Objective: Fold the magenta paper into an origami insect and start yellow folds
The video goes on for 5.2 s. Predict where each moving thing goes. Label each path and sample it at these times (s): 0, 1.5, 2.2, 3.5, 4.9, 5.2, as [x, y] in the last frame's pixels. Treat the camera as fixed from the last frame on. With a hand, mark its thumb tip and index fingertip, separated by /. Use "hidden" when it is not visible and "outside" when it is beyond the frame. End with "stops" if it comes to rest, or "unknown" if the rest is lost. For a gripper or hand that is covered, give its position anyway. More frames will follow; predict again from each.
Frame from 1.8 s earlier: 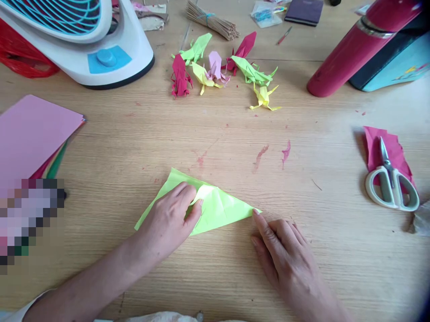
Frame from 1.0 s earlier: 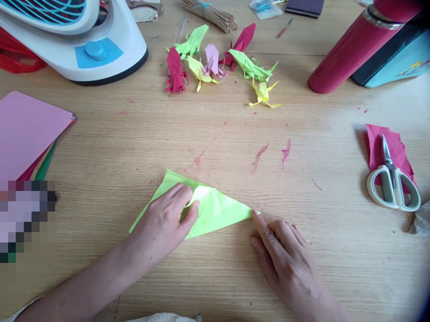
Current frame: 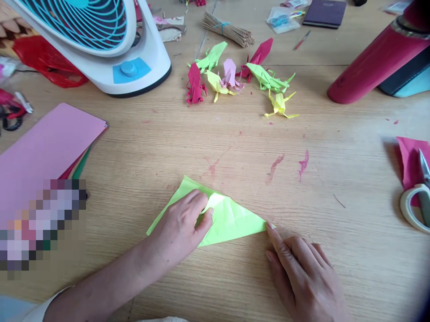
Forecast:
lime green folded paper: [210, 216] [210, 215] [206, 212] [203, 215] [197, 212] [197, 213]
left hand: [206, 206]/[202, 219] [207, 206]/[203, 210] [220, 216]/[236, 208] [254, 279]/[266, 221] [258, 279]/[259, 220] [260, 283]/[243, 211]
right hand: [273, 255]/[268, 224] [273, 252]/[267, 225] [274, 252]/[268, 227] [282, 253]/[288, 223] [278, 265]/[263, 237] [276, 261]/[264, 236]

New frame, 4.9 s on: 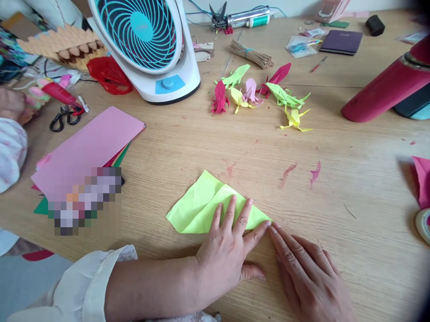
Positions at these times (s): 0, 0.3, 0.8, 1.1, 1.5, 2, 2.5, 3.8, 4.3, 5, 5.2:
left hand: [265, 274]/[269, 219] [267, 276]/[255, 209] [261, 249]/[238, 199] [256, 234]/[238, 199] [259, 219]/[238, 201] [227, 204]/[228, 202] [224, 212]/[236, 196] [250, 270]/[251, 234] stops
right hand: [285, 263]/[273, 233] [283, 259]/[274, 232] [284, 259]/[275, 233] [284, 260]/[273, 232] [283, 257]/[270, 230] [282, 255]/[270, 233] [267, 244]/[259, 229] [241, 204]/[222, 191] stops

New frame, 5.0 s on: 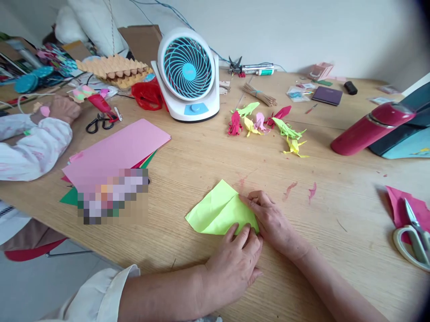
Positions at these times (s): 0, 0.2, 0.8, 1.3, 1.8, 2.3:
left hand: [264, 269]/[260, 236] [263, 271]/[258, 236] [242, 275]/[235, 236] [214, 276]/[209, 239] [244, 259]/[246, 225] [245, 268]/[240, 218]
right hand: [252, 210]/[237, 197] [252, 211]/[236, 196] [253, 210]/[236, 198] [257, 211]/[236, 198] [252, 211]/[236, 201] [269, 205]/[254, 189]

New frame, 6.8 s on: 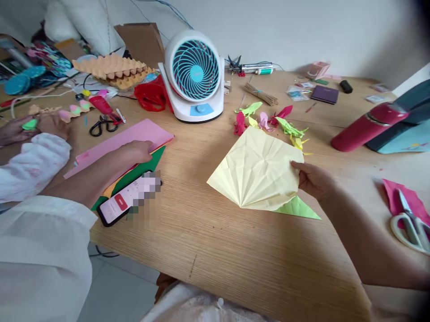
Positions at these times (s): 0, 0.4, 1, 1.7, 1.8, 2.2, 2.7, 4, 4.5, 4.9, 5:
lime green folded paper: [293, 207] [293, 207] [293, 207] [293, 207] [293, 207] [293, 207] [293, 207] [333, 187] [382, 168] [379, 166] [378, 166]
creased pale yellow paper: [257, 170] [262, 173] [251, 170] [236, 178] [235, 178] [225, 173] [212, 162] [227, 177] [229, 178] [234, 183] [236, 184]
stack of pink and colored paper sheets: [123, 150] [132, 159] stops
left hand: [151, 159]/[151, 146] [200, 159]/[199, 143] [230, 170]/[224, 170] [217, 168]/[213, 172] [217, 168]/[212, 171] [207, 162]/[202, 159] [199, 158]/[194, 154] [215, 167]/[208, 168] [218, 170]/[211, 172] unknown
right hand: [291, 165]/[288, 158] [291, 164]/[288, 158] [278, 191]/[270, 186] [265, 204]/[270, 212] [265, 205]/[268, 211] [260, 210]/[262, 206] [283, 183]/[287, 178] [347, 186]/[344, 190] [397, 167]/[396, 172] [390, 168]/[396, 162] [364, 172]/[364, 163]

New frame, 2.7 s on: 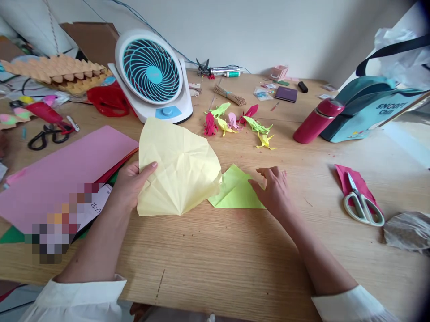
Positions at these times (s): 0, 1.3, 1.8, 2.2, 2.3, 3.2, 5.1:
lime green folded paper: [239, 191] [291, 178] [330, 156] [325, 154] [322, 154] stops
creased pale yellow paper: [179, 167] [194, 180] [198, 181] [203, 186] [204, 187] [217, 199] [234, 219]
left hand: [161, 164]/[159, 161] [178, 172]/[175, 174] [183, 174]/[178, 178] unknown
right hand: [251, 180]/[256, 174] [307, 175]/[305, 179] [344, 154]/[345, 158] [338, 156]/[342, 149] [319, 161]/[319, 153] [256, 221]/[245, 222] [273, 219]/[274, 222]

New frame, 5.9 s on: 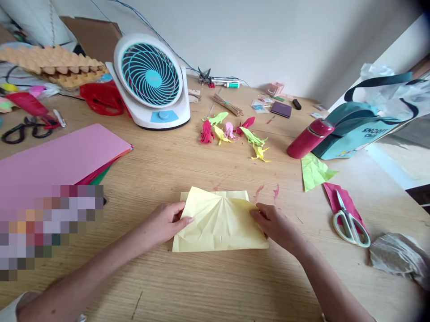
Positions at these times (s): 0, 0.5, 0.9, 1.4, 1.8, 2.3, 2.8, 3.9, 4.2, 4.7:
creased pale yellow paper: [220, 223] [221, 222] [221, 220] [220, 225] [219, 220] [217, 221] [219, 230] [218, 272] [211, 274] [207, 263]
left hand: [194, 220]/[191, 222] [192, 223]/[192, 220] [193, 219]/[194, 218] [196, 223]/[193, 227] [194, 217]/[194, 216] [194, 218]/[192, 218] [195, 220]/[194, 218] [220, 232]/[209, 232] [216, 235]/[205, 235] [209, 218]/[202, 225]
right hand: [252, 212]/[259, 223] [248, 206]/[249, 211] [247, 205]/[252, 211] [248, 212]/[252, 218] [244, 201]/[244, 198] [227, 200]/[229, 190] [220, 200]/[226, 192] [235, 237]/[240, 238] [230, 241]/[234, 241] [234, 232]/[231, 228]

